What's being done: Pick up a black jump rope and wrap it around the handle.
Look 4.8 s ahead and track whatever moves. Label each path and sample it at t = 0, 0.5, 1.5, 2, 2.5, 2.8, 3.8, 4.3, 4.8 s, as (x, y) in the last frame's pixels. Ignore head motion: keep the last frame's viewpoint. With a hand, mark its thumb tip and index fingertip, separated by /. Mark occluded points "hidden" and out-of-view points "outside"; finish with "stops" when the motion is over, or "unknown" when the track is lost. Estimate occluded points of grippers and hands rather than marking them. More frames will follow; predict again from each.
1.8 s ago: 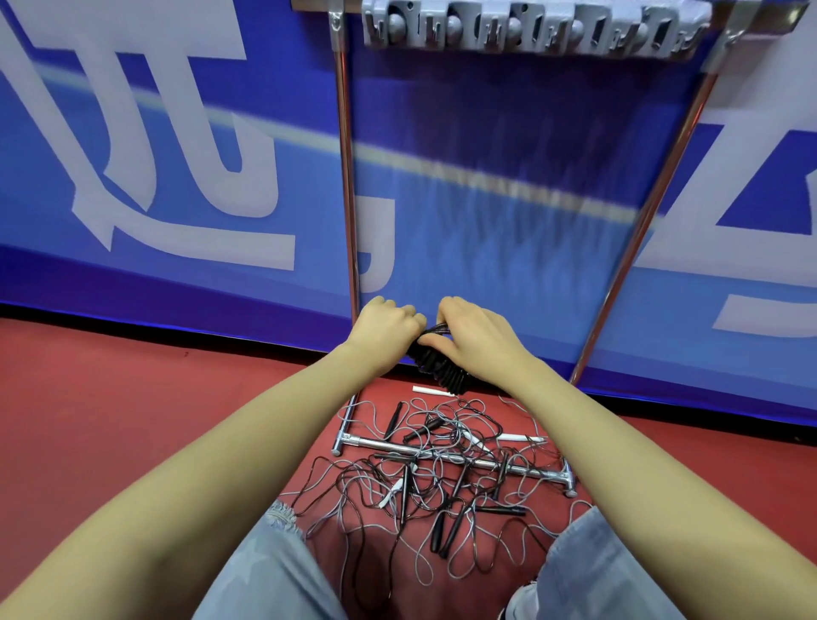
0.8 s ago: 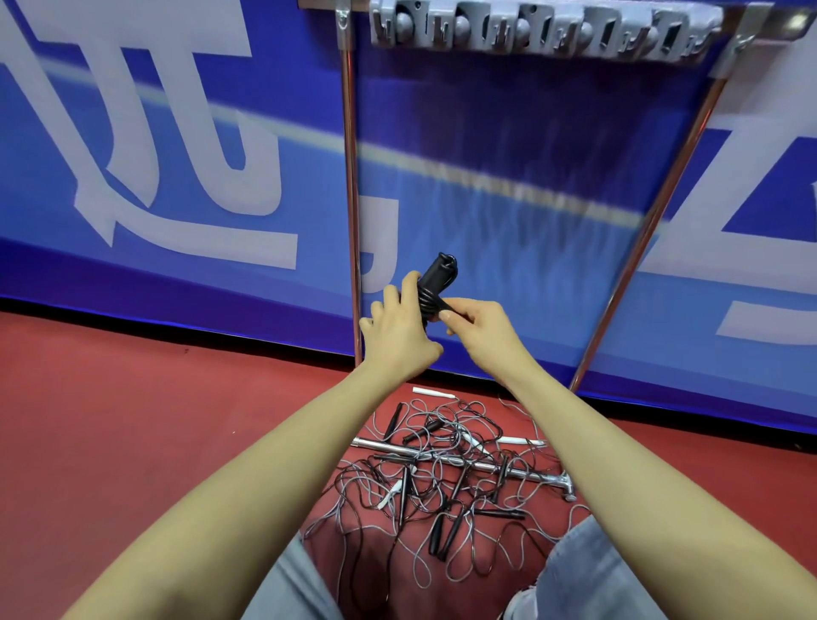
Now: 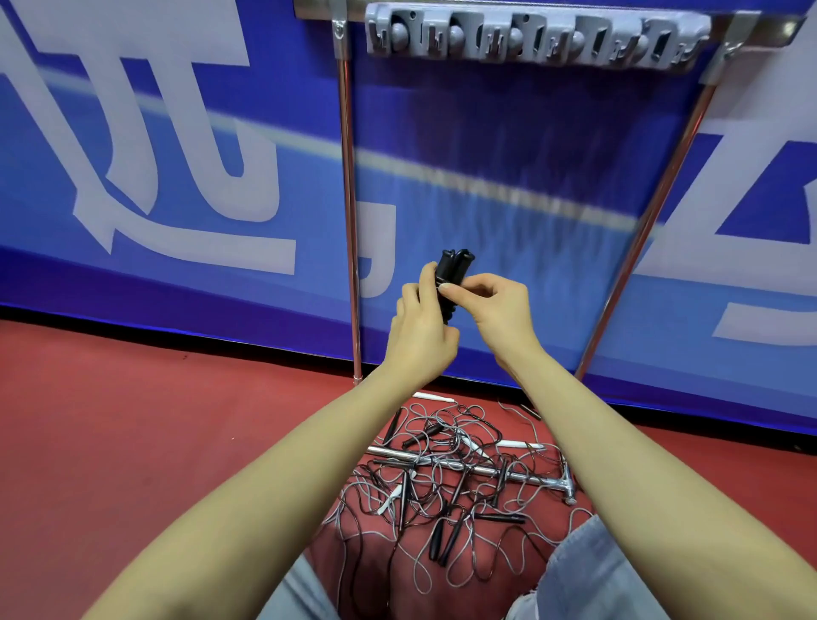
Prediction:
black jump rope: (447, 288) (436, 303) (439, 297) (438, 293) (392, 308) (389, 312) (389, 305) (397, 316) (407, 328)
left hand: (444, 326)/(434, 265) (454, 324)/(439, 289) (446, 323)/(432, 269) (429, 306)/(436, 274) (393, 342)/(402, 311) (388, 350)/(400, 317) (391, 324)/(400, 317) (393, 341)/(408, 327) (431, 334)/(420, 320)
right hand: (443, 287)/(451, 292) (475, 291)/(459, 282) (460, 307)/(441, 277) (457, 294)/(460, 293) (469, 299)/(461, 290) (463, 298)/(451, 297) (442, 321)/(437, 318) (449, 324)/(447, 322) (451, 313)/(447, 310)

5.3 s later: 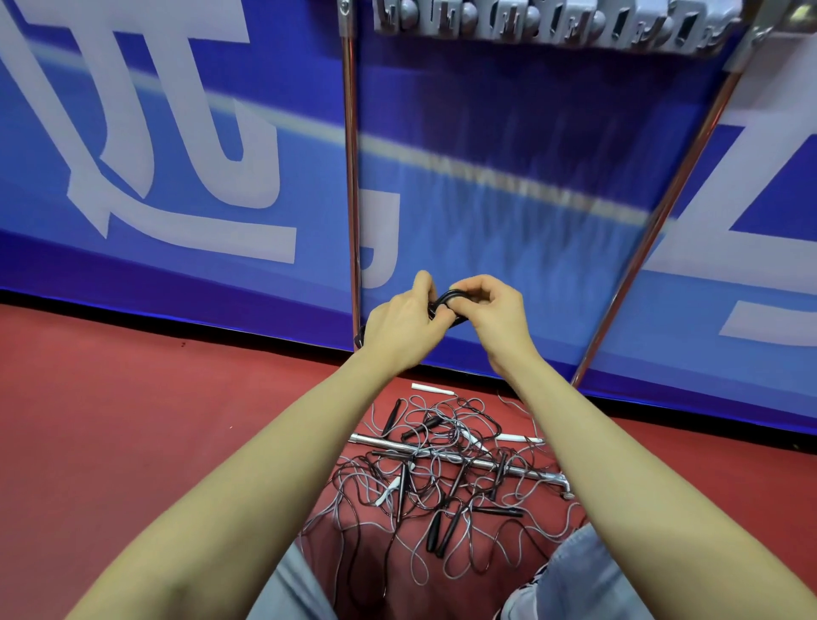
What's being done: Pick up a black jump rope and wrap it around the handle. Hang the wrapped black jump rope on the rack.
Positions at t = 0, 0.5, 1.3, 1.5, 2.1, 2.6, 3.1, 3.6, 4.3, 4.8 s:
black jump rope: (437, 312) (440, 306) (406, 315) (401, 317) (439, 309) (431, 261) (400, 119) (356, 66) (383, 92) (383, 92)
left hand: (446, 299)/(427, 301) (440, 299)/(431, 298) (444, 303)/(422, 295) (436, 327)/(414, 316) (461, 310)/(429, 310) (441, 199)/(431, 207) (399, 54)/(399, 61) (362, 17)/(367, 21) (357, 109)/(360, 103) (368, 322)/(371, 326)
right hand: (451, 304)/(451, 293) (456, 297)/(448, 285) (455, 303)/(454, 308) (462, 293)/(456, 290) (469, 253)/(465, 273) (452, 174)/(450, 189) (409, 18)/(411, 33) outside (418, 105)/(413, 93) (406, 316)/(397, 314)

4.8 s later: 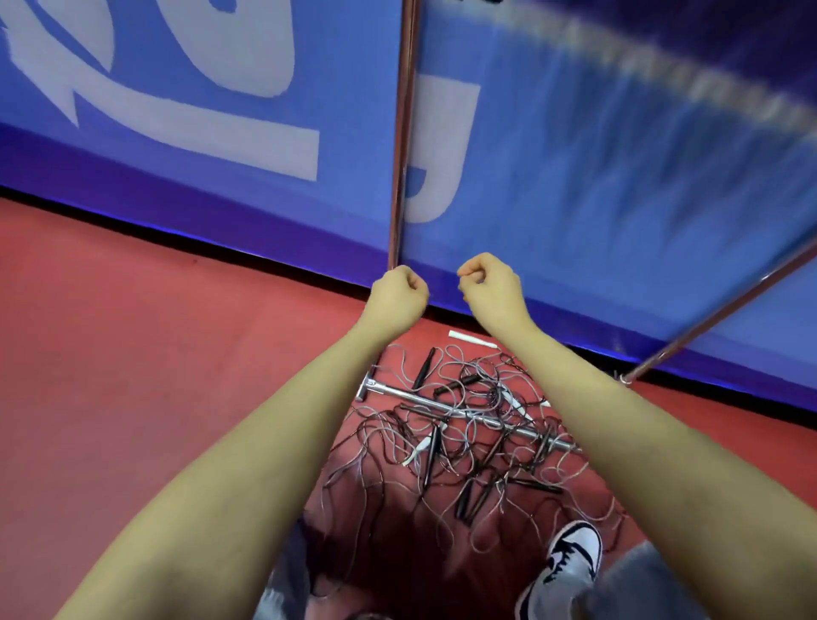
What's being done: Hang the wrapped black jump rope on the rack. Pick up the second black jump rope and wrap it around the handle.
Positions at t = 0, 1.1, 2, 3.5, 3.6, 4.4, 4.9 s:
black jump rope: hidden (423, 374) (573, 283) (594, 204) (586, 186) (533, 275) (567, 308)
left hand: (417, 287)/(421, 294) (411, 376)/(406, 383) (610, 80)/(610, 114) (633, 120)/(618, 182) (622, 73)/(607, 148) (532, 214)/(536, 262) (610, 167)/(589, 208)
right hand: (472, 280)/(459, 275) (423, 374)/(420, 374) (526, 288)/(515, 294) outside outside/(657, 11) (681, 45)/(631, 88) (613, 192)/(599, 242)

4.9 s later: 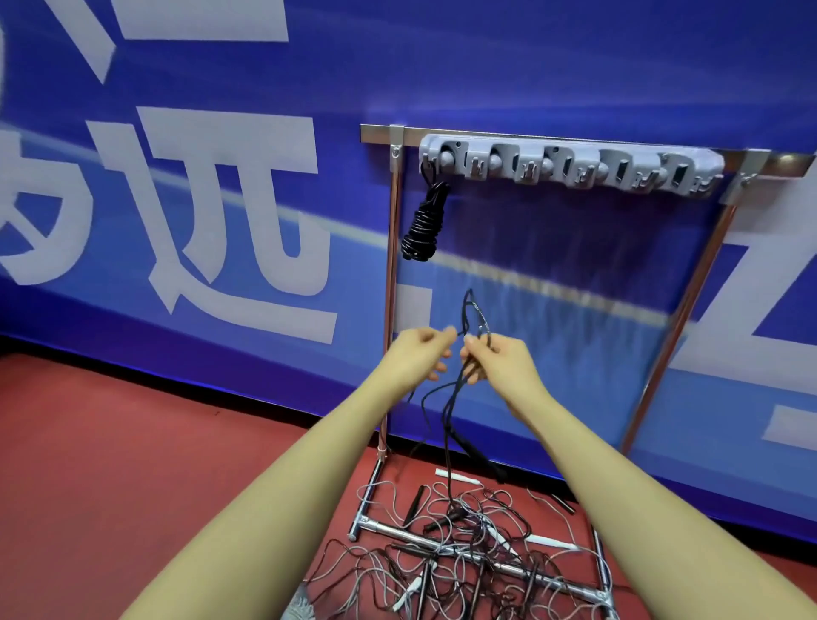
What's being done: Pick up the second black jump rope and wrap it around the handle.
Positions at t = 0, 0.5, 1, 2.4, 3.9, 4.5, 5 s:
black jump rope: (458, 390) (448, 374) (451, 397) (478, 385) (442, 394) (442, 370) (430, 388)
left hand: (454, 330)/(455, 345) (421, 329)/(428, 317) (447, 358)/(447, 370) (474, 356)/(492, 358) (457, 311)/(457, 336) (469, 270)/(469, 294) (462, 367)/(460, 362)
right hand: (468, 340)/(464, 359) (468, 306)/(471, 330) (494, 298)/(487, 306) (516, 275)/(509, 279) (454, 374)/(451, 368) (439, 372)/(445, 368) (506, 289)/(491, 295)

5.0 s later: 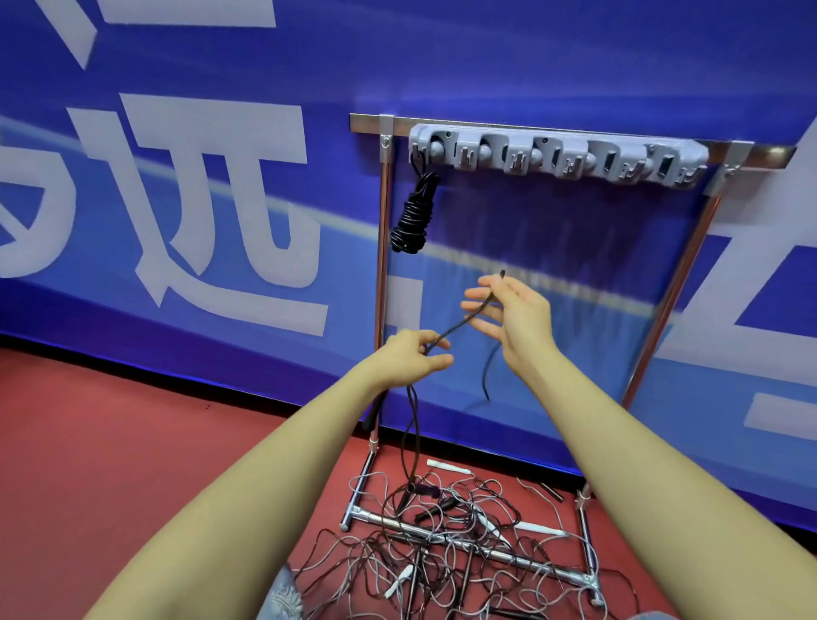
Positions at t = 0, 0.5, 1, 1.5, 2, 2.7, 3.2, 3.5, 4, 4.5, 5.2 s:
black jump rope: (419, 377) (445, 378) (436, 371) (438, 377) (430, 362) (427, 351) (426, 337) (436, 326) (432, 362) (454, 434) (441, 460)
left hand: (451, 356)/(449, 351) (444, 289)/(457, 313) (447, 277)/(446, 299) (437, 323)/(454, 314) (432, 331)/(439, 301) (434, 324)/(435, 334) (443, 280)/(420, 300) (430, 282)/(422, 298) (420, 325)/(414, 342) (451, 441)/(444, 391) (406, 446)/(409, 442)
right hand: (494, 279)/(479, 284) (474, 337)/(468, 346) (455, 328)/(450, 335) (470, 316)/(485, 337) (452, 313)/(453, 340) (461, 310)/(462, 326) (460, 324)/(455, 376) (467, 310)/(445, 356) (468, 337)/(469, 380) (490, 397)/(487, 439) (450, 475)/(449, 444)

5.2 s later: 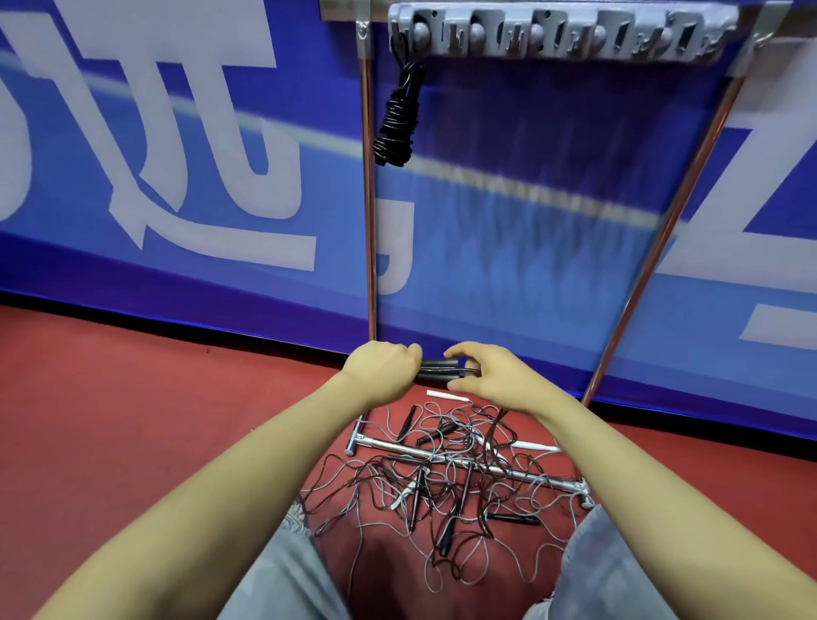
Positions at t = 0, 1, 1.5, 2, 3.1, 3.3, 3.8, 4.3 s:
black jump rope: (435, 372) (436, 339) (448, 367) (447, 314) (471, 315) (452, 304) (446, 339) (471, 343)
left hand: (400, 360)/(403, 357) (401, 347)/(404, 342) (404, 366)/(411, 362) (424, 318)/(417, 316) (456, 318)/(445, 311) (431, 317)/(425, 315) (409, 331)/(414, 327) (438, 336)/(431, 336)
right hand: (445, 383)/(443, 356) (491, 365)/(482, 356) (448, 336)/(476, 338) (449, 359)/(474, 374) (469, 337)/(479, 357) (446, 357)/(479, 364) (461, 303)/(443, 299) (469, 311)/(489, 326)

